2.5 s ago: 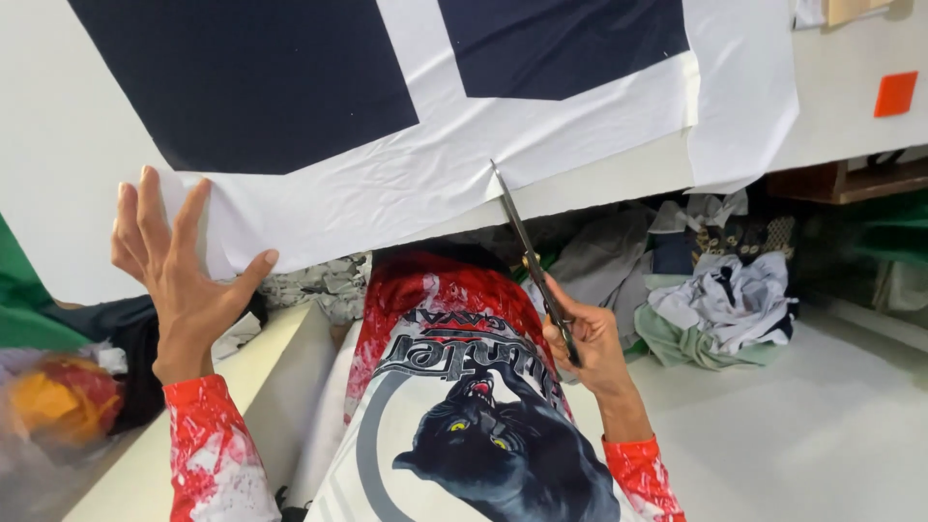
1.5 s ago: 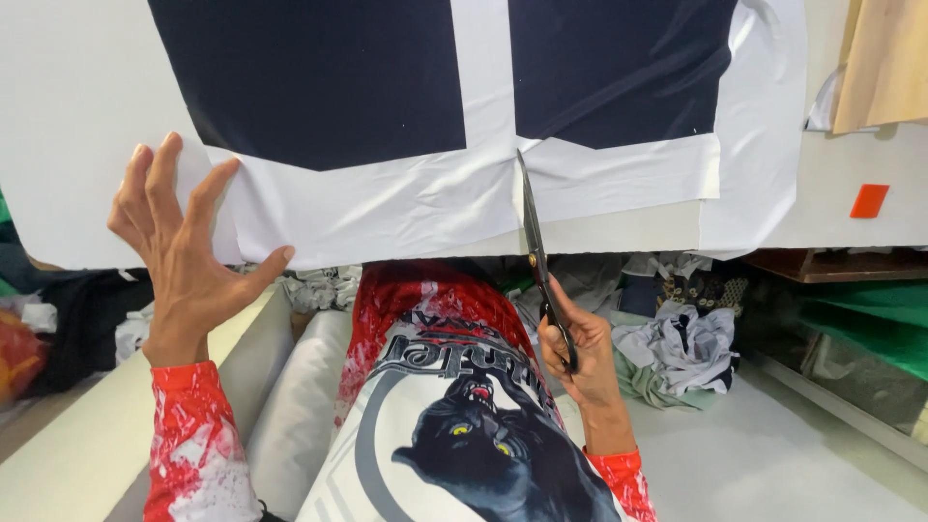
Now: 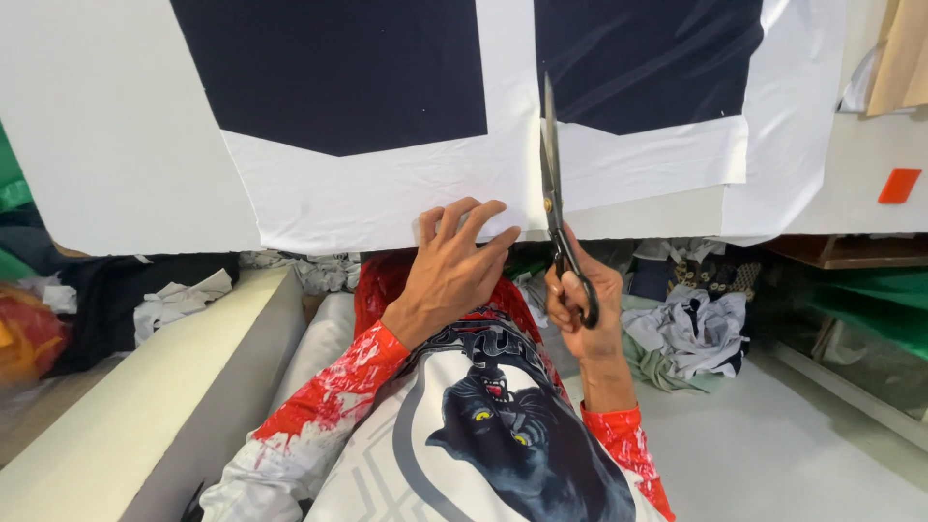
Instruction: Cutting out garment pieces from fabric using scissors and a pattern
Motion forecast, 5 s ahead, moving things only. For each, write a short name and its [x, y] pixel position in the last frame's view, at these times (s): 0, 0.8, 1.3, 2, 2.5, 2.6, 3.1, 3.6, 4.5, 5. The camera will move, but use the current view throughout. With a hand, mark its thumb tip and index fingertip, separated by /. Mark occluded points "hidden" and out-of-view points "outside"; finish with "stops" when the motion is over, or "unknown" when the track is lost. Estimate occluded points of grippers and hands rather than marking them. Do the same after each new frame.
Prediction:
black-handled tailor's scissors: [552, 210] [550, 161] [549, 130] [553, 65] [552, 26] [548, 13] outside outside outside outside
long navy fabric panel with white border: [355, 94] [354, 88] [351, 86] [355, 71] [355, 64] [353, 63] [351, 62] [354, 56] [354, 41] [351, 33]
left hand: [499, 250]/[514, 235] [511, 244]/[532, 227] [509, 240]/[525, 234] [506, 236]/[531, 228] [504, 235]/[532, 226] [504, 235]/[531, 226] [506, 234]/[530, 226] [507, 235]/[533, 226] [494, 231]/[531, 222] [499, 231]/[531, 224]
right hand: [558, 274]/[559, 228] [556, 228]/[559, 183] [556, 198]/[559, 153] [569, 130]/[560, 90] [569, 85]/[555, 53] [566, 71]/[553, 39] [572, 35]/[558, 11] outside outside outside

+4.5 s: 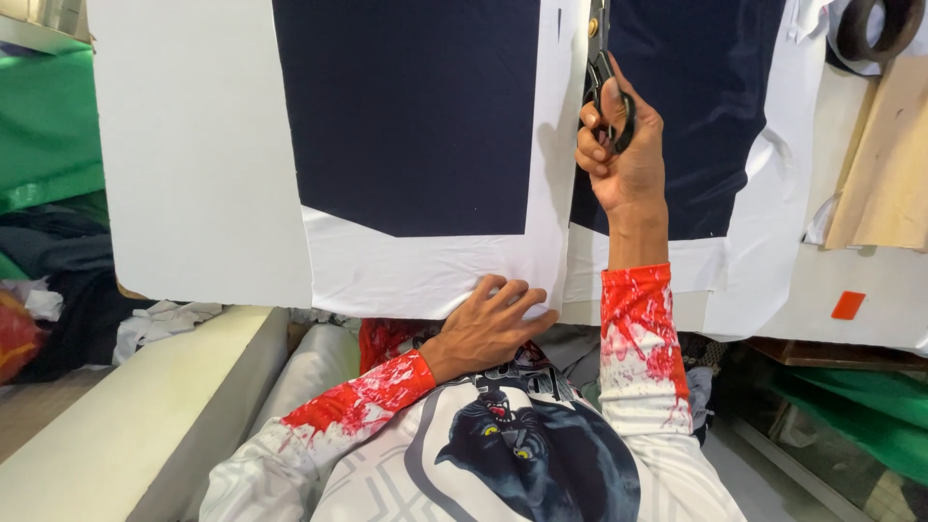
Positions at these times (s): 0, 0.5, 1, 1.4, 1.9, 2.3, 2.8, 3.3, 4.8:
black-handled tailor's scissors: [599, 41] [605, 21] [610, 6] outside outside outside outside outside outside
long navy fabric panel with white border: [420, 142] [419, 136] [419, 133] [418, 127] [419, 119] [420, 107] [425, 82] [424, 77] [433, 31]
curved navy fabric panel with white border: [693, 128] [693, 128] [693, 128] [693, 128] [693, 128] [693, 128] [693, 128] [693, 128] [682, 94]
left hand: [517, 313]/[552, 312] [522, 315]/[552, 314] [518, 315]/[550, 314] [517, 314]/[550, 315] [527, 312]/[548, 314] [528, 313]/[548, 314] [530, 314]/[547, 315] [534, 310]/[546, 312] [540, 317]/[566, 313]
right hand: [612, 81]/[598, 62] [613, 42]/[598, 24] outside outside/[622, 4] outside outside outside outside outside

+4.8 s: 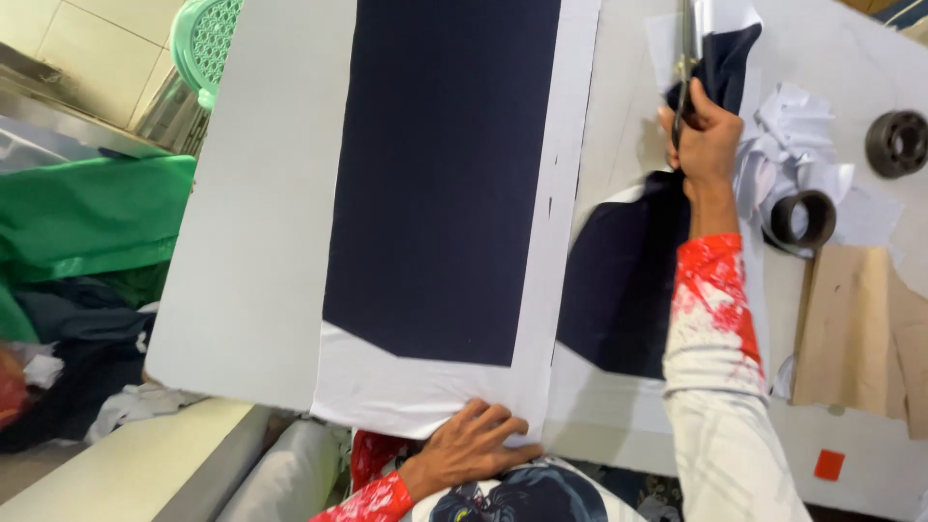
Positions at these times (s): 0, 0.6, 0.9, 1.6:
black-handled tailor's scissors: [684, 75] [744, 197] [737, 204] [737, 204]
long navy fabric panel with white border: [450, 196] [457, 242] [440, 246] [462, 128]
curved navy fabric panel with white border: [645, 261] [689, 303] [717, 295] [717, 295]
left hand: [520, 444]/[544, 443] [373, 439]/[367, 406] [317, 443]/[331, 439] unknown
right hand: [667, 106]/[688, 74] [716, 253]/[731, 230] [527, 459]/[508, 430] [630, 101]/[664, 71]

